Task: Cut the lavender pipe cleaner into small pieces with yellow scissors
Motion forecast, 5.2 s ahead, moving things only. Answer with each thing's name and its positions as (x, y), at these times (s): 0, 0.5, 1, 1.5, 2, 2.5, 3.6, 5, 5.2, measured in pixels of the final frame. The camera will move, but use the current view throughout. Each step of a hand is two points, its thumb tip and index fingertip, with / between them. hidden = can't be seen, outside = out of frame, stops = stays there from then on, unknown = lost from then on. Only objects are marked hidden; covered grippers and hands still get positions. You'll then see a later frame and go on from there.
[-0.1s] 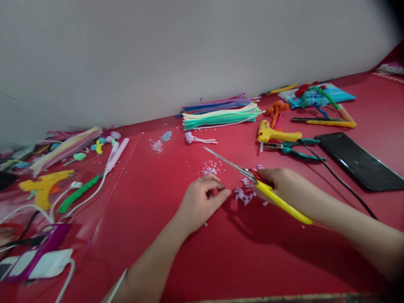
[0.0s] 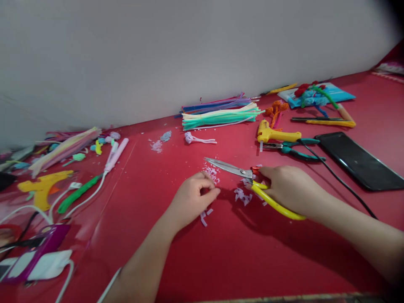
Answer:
yellow-handled scissors: (254, 180) (249, 182) (250, 192) (253, 193) (248, 184) (247, 187) (247, 185) (253, 196) (254, 195)
short lavender pipe cleaner piece: (209, 211) (224, 202) (238, 192) (241, 193) (212, 174) (204, 170) (205, 171) (241, 192) (241, 192)
left hand: (218, 193)/(220, 198) (208, 209)/(214, 214) (239, 196)/(235, 190) (242, 203)/(242, 202) (217, 180)/(217, 179) (208, 177)/(209, 176) (208, 177)/(208, 174) (241, 203)/(247, 202) (240, 203)/(248, 201)
right hand: (259, 186)/(265, 186) (255, 187)/(263, 186) (247, 201)/(255, 203) (248, 202)/(256, 203) (248, 197)/(260, 188) (247, 197)/(261, 190) (250, 195)/(264, 191) (248, 200)/(256, 204) (249, 200)/(256, 204)

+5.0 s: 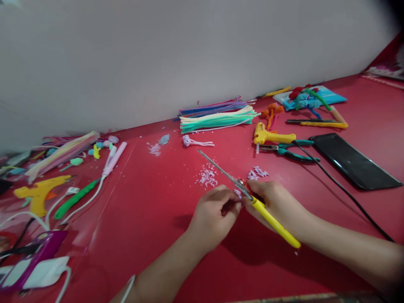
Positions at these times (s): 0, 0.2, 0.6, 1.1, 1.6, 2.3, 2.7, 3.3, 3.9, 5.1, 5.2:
yellow-handled scissors: (250, 198) (251, 196) (246, 185) (242, 189) (241, 189) (242, 189) (244, 186) (258, 190) (249, 193) (244, 188) (244, 188)
short lavender pipe cleaner piece: (238, 194) (238, 194) (212, 176) (202, 171) (201, 172) (201, 172) (201, 172) (238, 195) (237, 193) (201, 172) (201, 172)
left hand: (238, 204)/(244, 204) (237, 204)/(245, 203) (217, 184)/(218, 185) (204, 179)/(204, 177) (203, 179)/(204, 177) (203, 178)/(204, 176) (202, 177)/(203, 175) (236, 196)/(239, 200) (233, 198)/(237, 199) (204, 178)/(206, 177) (204, 178)/(206, 177)
right hand: (245, 202)/(253, 205) (246, 202)/(253, 205) (244, 199)/(255, 191) (243, 198)/(255, 192) (244, 197)/(256, 192) (244, 198)/(256, 194) (247, 193)/(259, 191) (246, 193)/(246, 195) (244, 199)/(254, 200) (246, 197)/(258, 191) (246, 196)/(258, 191)

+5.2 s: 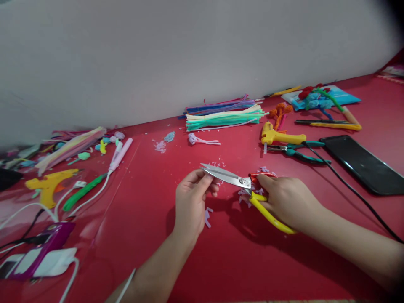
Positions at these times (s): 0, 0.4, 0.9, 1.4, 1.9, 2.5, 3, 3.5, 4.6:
yellow-handled scissors: (250, 188) (253, 184) (258, 175) (261, 160) (259, 162) (260, 164) (259, 165) (252, 192) (253, 179)
short lavender pipe cleaner piece: (208, 170) (210, 170) (231, 183) hidden hidden hidden hidden hidden hidden
short lavender pipe cleaner piece: hidden hidden hidden hidden (206, 219) (204, 206) (203, 197) (241, 195) (209, 165)
left hand: (211, 176)/(213, 175) (211, 176)/(214, 175) (228, 187)/(230, 188) (238, 190)/(244, 187) (201, 215)/(206, 214) (206, 213)/(208, 219) (209, 200)/(212, 198) (243, 194)/(239, 191) (210, 172)/(209, 170)
right hand: (253, 196)/(265, 191) (254, 192)/(269, 188) (258, 181)/(269, 176) (262, 165)/(268, 162) (262, 168)/(265, 163) (263, 168)/(264, 164) (263, 171)/(266, 171) (251, 195)/(255, 197) (255, 189)/(264, 184)

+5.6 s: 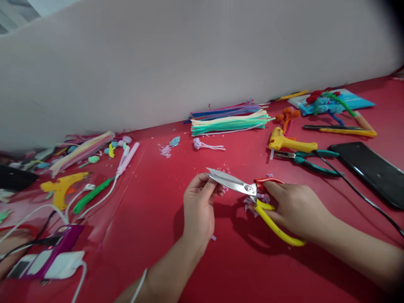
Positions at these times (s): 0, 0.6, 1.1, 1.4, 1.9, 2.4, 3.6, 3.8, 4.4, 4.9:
yellow-handled scissors: (255, 195) (255, 194) (256, 194) (259, 188) (268, 197) (260, 207) (257, 194) (257, 194) (259, 194) (261, 189)
short lavender pipe cleaner piece: (211, 176) (212, 175) (211, 175) (211, 173) (252, 199) (253, 207) (215, 176) stops
left hand: (216, 181)/(216, 180) (215, 181)/(215, 179) (215, 180)/(214, 178) (214, 179)/(215, 177) (249, 202)/(253, 202) (250, 209)/(262, 207) (218, 182)/(220, 181) stops
right hand: (256, 207)/(269, 199) (258, 204)/(270, 197) (260, 203)/(272, 199) (261, 199)/(275, 195) (263, 203)/(270, 206) (262, 211)/(268, 212) (260, 205)/(271, 197) (260, 204)/(271, 197) (261, 203)/(271, 197) (262, 199)/(276, 196)

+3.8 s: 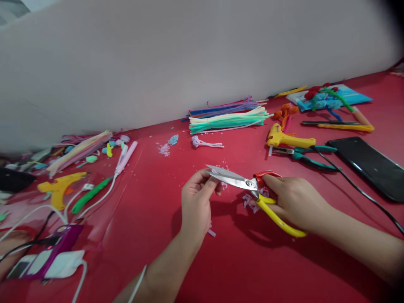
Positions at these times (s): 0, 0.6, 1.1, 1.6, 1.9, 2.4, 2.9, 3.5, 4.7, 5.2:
yellow-handled scissors: (256, 190) (258, 190) (259, 185) (270, 195) (268, 201) (267, 198) (260, 197) (255, 190) (255, 189) (259, 184)
short lavender pipe cleaner piece: (213, 172) (213, 172) (214, 171) (253, 198) (255, 203) (255, 196) (250, 198) (213, 173) (213, 173) (227, 178)
left hand: (217, 178)/(219, 178) (218, 178)/(219, 177) (217, 176)/(218, 175) (252, 200)/(256, 208) (253, 206)/(260, 211) (252, 206)/(258, 208) (245, 197)/(247, 199) (216, 177)/(218, 177) (216, 178)/(217, 177) (229, 182)/(232, 184)
right hand: (259, 199)/(270, 193) (260, 198)/(269, 192) (261, 195)/(274, 192) (263, 200)/(271, 201) (263, 205)/(271, 207) (263, 206)/(270, 207) (259, 206)/(270, 203) (258, 200)/(271, 194) (258, 197)/(272, 193) (260, 193)/(272, 189)

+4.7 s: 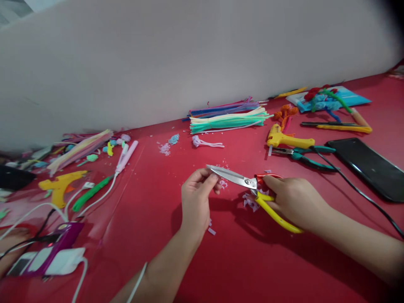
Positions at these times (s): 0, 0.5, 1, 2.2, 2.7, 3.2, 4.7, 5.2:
yellow-handled scissors: (255, 188) (258, 183) (257, 201) (257, 190) (258, 189) (259, 189) (273, 187) (270, 197)
short lavender pipe cleaner piece: (213, 172) (228, 177) hidden (215, 171) (214, 170) (214, 170) (252, 193) (254, 193)
left hand: (216, 176)/(217, 175) (229, 181)/(232, 182) (248, 203)/(260, 207) (218, 177)/(221, 177) (217, 177)/(219, 177) (217, 177)/(219, 179) (253, 202)/(256, 207) (253, 206)/(259, 207)
right hand: (257, 196)/(271, 192) (259, 192)/(272, 189) (262, 204)/(266, 205) (260, 199)/(269, 195) (260, 198)/(269, 192) (260, 196)/(270, 192) (259, 197)/(264, 201) (263, 202)/(267, 205)

